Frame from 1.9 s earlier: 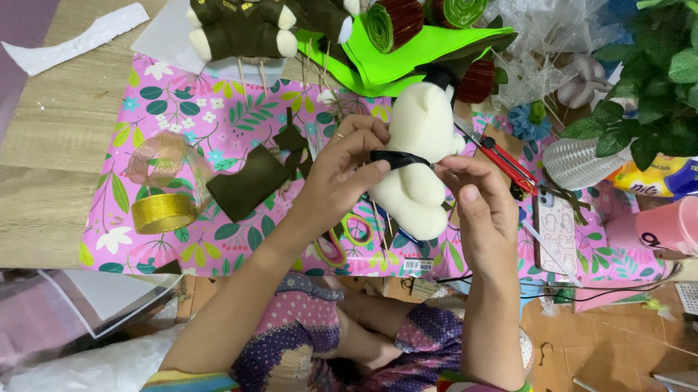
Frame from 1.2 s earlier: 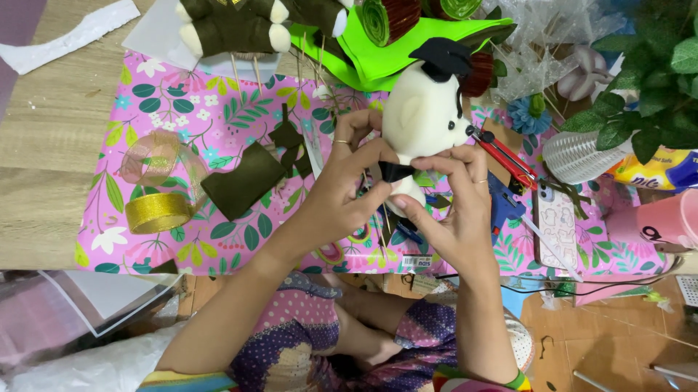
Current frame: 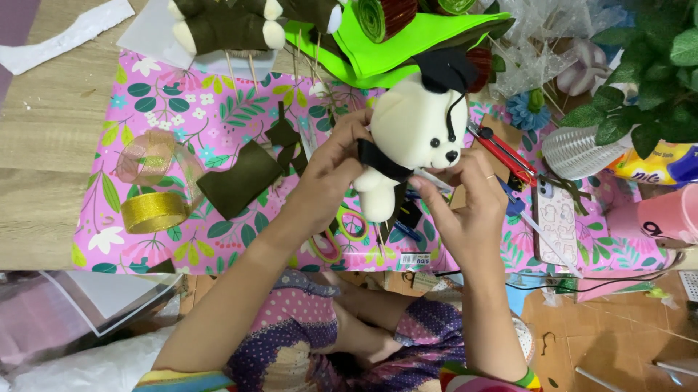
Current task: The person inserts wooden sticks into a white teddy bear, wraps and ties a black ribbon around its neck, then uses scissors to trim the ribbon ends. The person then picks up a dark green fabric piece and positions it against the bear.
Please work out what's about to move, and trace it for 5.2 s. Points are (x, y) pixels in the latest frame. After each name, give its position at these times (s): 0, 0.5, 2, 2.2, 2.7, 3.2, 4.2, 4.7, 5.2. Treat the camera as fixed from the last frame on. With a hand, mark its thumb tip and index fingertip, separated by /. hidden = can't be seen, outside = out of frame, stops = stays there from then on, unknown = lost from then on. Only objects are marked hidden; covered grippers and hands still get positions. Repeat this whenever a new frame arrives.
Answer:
white teddy bear: (409, 142) (394, 137) (390, 144) (389, 143) (387, 150) (383, 139) (395, 146) (403, 155) (408, 161)
black ribbon loop: (384, 162) (382, 163) (381, 167) (380, 166) (379, 170) (372, 160) (381, 165) (388, 175) (399, 181)
small black graduation cap: (445, 69) (419, 61) (410, 83) (409, 81) (403, 89) (397, 71) (434, 82) (442, 97) (452, 106)
left hand: (364, 168)/(378, 156) (376, 156)/(360, 141) (366, 169)/(355, 121) (369, 170)/(354, 117) (376, 174)/(358, 116) (373, 162)/(346, 104) (372, 170)/(375, 128) (376, 172)/(392, 136) (382, 177)/(396, 142)
right hand: (412, 177)/(437, 175) (435, 171)/(443, 187) (399, 189)/(398, 169) (385, 192)/(396, 171) (406, 176)/(404, 173) (383, 181)/(391, 162) (401, 180)/(400, 182) (408, 192)/(407, 198) (418, 200)/(417, 207)

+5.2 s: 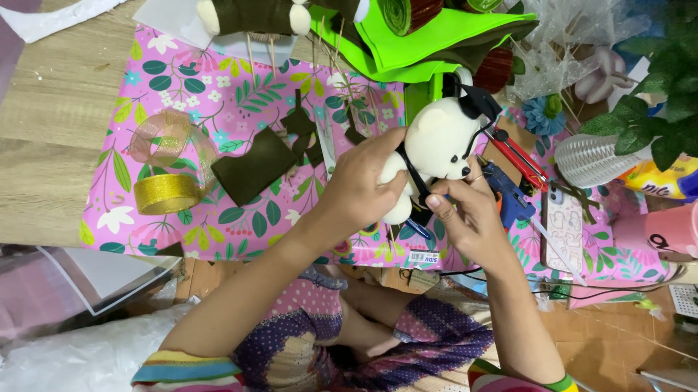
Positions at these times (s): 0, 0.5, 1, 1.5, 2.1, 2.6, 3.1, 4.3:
white teddy bear: (428, 156) (422, 160) (434, 163) (436, 180) (439, 168) (451, 182) (440, 161) (429, 151)
black ribbon loop: (416, 175) (416, 183) (446, 182) (461, 185) (446, 167) (459, 193) (460, 177) (436, 190)
small black graduation cap: (478, 102) (479, 115) (464, 90) (468, 113) (466, 88) (497, 100) (452, 79) (433, 66)
left hand: (400, 170)/(417, 135) (394, 167)/(408, 136) (415, 185)/(412, 145) (410, 187)/(412, 165) (407, 165)/(413, 161) (420, 183)/(425, 161) (423, 186)/(406, 147) (432, 192)/(431, 161)
right hand: (434, 196)/(432, 203) (438, 205)/(438, 216) (469, 192)/(471, 180) (493, 184)/(492, 173) (476, 239)/(475, 197) (527, 264)/(477, 205) (488, 191)/(499, 196) (445, 202)/(467, 219)

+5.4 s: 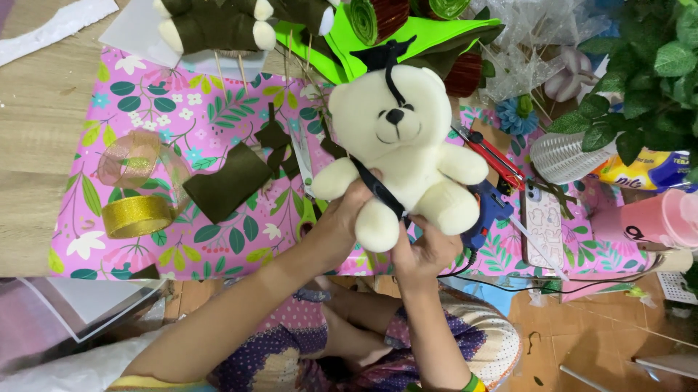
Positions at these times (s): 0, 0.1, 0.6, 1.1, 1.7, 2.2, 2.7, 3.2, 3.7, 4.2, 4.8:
white teddy bear: (395, 150) (409, 160) (400, 135) (447, 181) (502, 204) (473, 216) (435, 191) (430, 195) (435, 214) (439, 224) (433, 236)
black ribbon loop: (380, 191) (384, 195) (385, 204) (390, 203) (322, 157) (326, 124) stops
small black graduation cap: (383, 54) (398, 64) (377, 59) (483, 118) (554, 141) (538, 185) (458, 112) (462, 144) (502, 193) (507, 209) (508, 221)
left hand: (382, 171)/(403, 175) (394, 194)/(409, 176) (391, 186)/(383, 142) (401, 203)/(401, 166) (297, 136)/(293, 113) (447, 253)/(446, 145) (425, 221)/(420, 180) (408, 221)/(405, 176) (411, 234)/(416, 183) (418, 245)/(422, 193) (412, 250)/(421, 202)
right hand: (390, 217)/(405, 216) (388, 230)/(393, 238) (375, 247)/(397, 239) (446, 240)/(494, 193) (493, 231)/(493, 224) (461, 235)/(461, 225) (453, 244)/(494, 229) (429, 242)/(472, 217) (483, 255)/(476, 264) (487, 240)/(492, 246) (542, 238)/(542, 208)

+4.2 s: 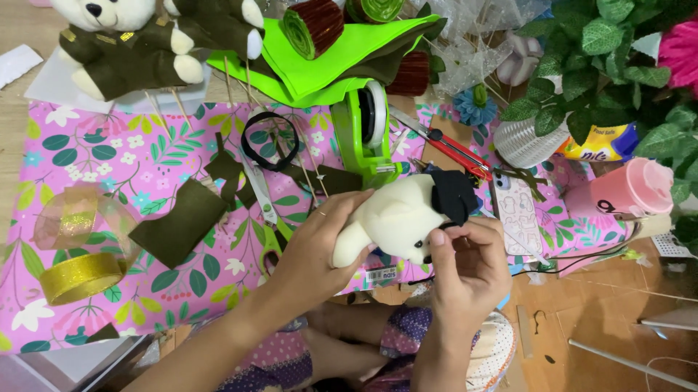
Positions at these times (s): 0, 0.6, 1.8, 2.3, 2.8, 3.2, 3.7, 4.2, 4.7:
white teddy bear: (393, 221) (390, 234) (100, 196) (117, 229) (166, 195) (67, 123) (217, 193) (426, 235) (438, 238)
green-handled scissors: (272, 221) (272, 221) (272, 221) (272, 221) (284, 224) (337, 228) (385, 280) (523, 269) (531, 268)
small black graduation cap: (454, 196) (455, 208) outside outside (85, 121) outside (215, 97) (470, 161) (480, 184)
left hand: (375, 245)/(371, 192) (371, 251)/(374, 202) (77, 194)/outside (53, 214)/(14, 177) (116, 157)/(100, 134) (7, 67)/outside (199, 131)/(199, 109) (459, 189)/(447, 150) (466, 259)/(441, 173)
right hand: (439, 229)/(446, 235) (484, 221)/(483, 191) (386, 225)/(378, 222) (282, 267)/(300, 220) (309, 231)/(302, 221) (358, 249)/(352, 238) (435, 296)/(375, 268) (458, 267)/(471, 220) (464, 253)/(481, 225)

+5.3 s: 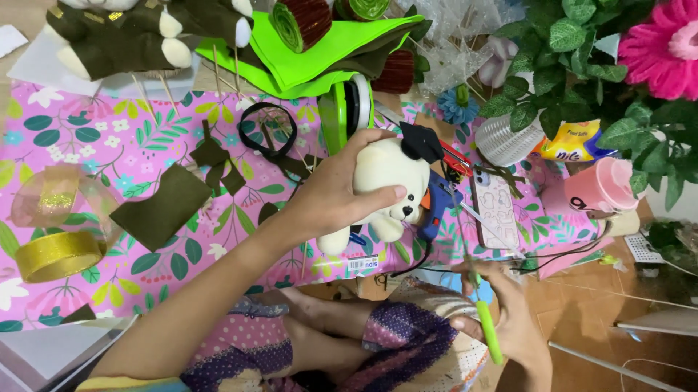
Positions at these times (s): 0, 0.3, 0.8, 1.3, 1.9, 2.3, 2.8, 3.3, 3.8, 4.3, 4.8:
white teddy bear: (382, 194) (385, 210) (372, 240) (363, 247) (366, 245) (328, 129) (346, 218) (345, 241) (344, 245) (336, 240) (341, 248)
green-handled scissors: (477, 289) (470, 261) (449, 241) (441, 244) (435, 235) (426, 236) (448, 249) (430, 239) (424, 237) (421, 236) (423, 241)
small black graduation cap: (421, 143) (435, 174) (432, 210) (422, 214) (425, 208) (328, 49) (406, 170) (408, 206) (404, 207) (400, 208) (408, 215)
left hand: (402, 193)/(391, 141) (403, 220)/(403, 168) (407, 239)/(407, 211) (400, 242)/(393, 234) (400, 233)/(394, 226) (302, 98)/(294, 63) (374, 168)/(376, 190) (383, 205)/(376, 215) (384, 206)/(368, 224) (378, 205)/(370, 212) (384, 215)/(368, 222)
right hand: (452, 322)/(457, 270) (449, 296)/(466, 258) (427, 285)/(446, 229) (426, 297)/(438, 250) (412, 290)/(411, 245) (415, 275)/(402, 237) (433, 301)/(441, 247) (414, 290)/(422, 235) (410, 292)/(417, 238) (404, 291)/(412, 238) (414, 295)/(420, 248)

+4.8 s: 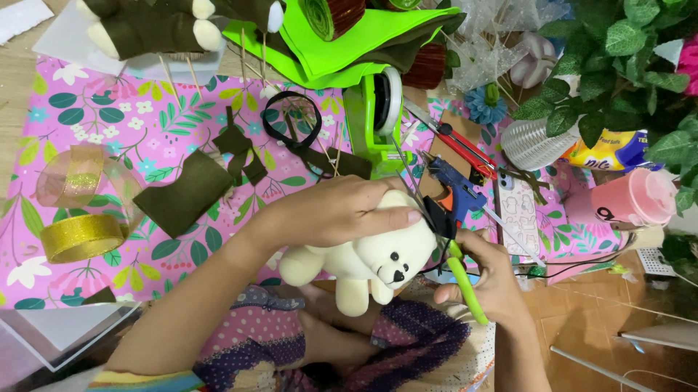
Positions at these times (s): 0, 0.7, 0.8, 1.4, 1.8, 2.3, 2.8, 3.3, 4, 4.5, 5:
white teddy bear: (368, 247) (362, 268) (365, 268) (415, 191) (400, 168) (393, 164) (403, 173) (399, 176) (384, 175) (354, 130) (366, 131)
green-handled scissors: (447, 244) (448, 257) (446, 255) (482, 211) (465, 210) (453, 210) (466, 216) (468, 221) (453, 219) (469, 193) (428, 197)
small black graduation cap: (438, 218) (441, 236) (440, 230) (490, 173) (466, 169) (465, 181) (474, 202) (478, 211) (461, 196) hidden hidden
left hand: (415, 217)/(395, 222) (408, 224)/(391, 249) (408, 221)/(411, 243) (412, 159)/(409, 122) (413, 214)/(406, 111) (401, 196)/(424, 145) (405, 185)/(438, 162) (388, 189)/(441, 166) (375, 201)/(411, 167) (360, 158)/(380, 112) (356, 157)/(387, 126)
right hand: (434, 298)/(441, 250) (434, 311)/(438, 231) (428, 301)/(438, 232) (463, 257)/(461, 251) (463, 265)/(422, 246) (418, 259)/(445, 230) (425, 260)/(472, 205) (441, 284)/(454, 247) (424, 268)/(451, 207) (482, 213)/(426, 230) (388, 238)/(427, 201)

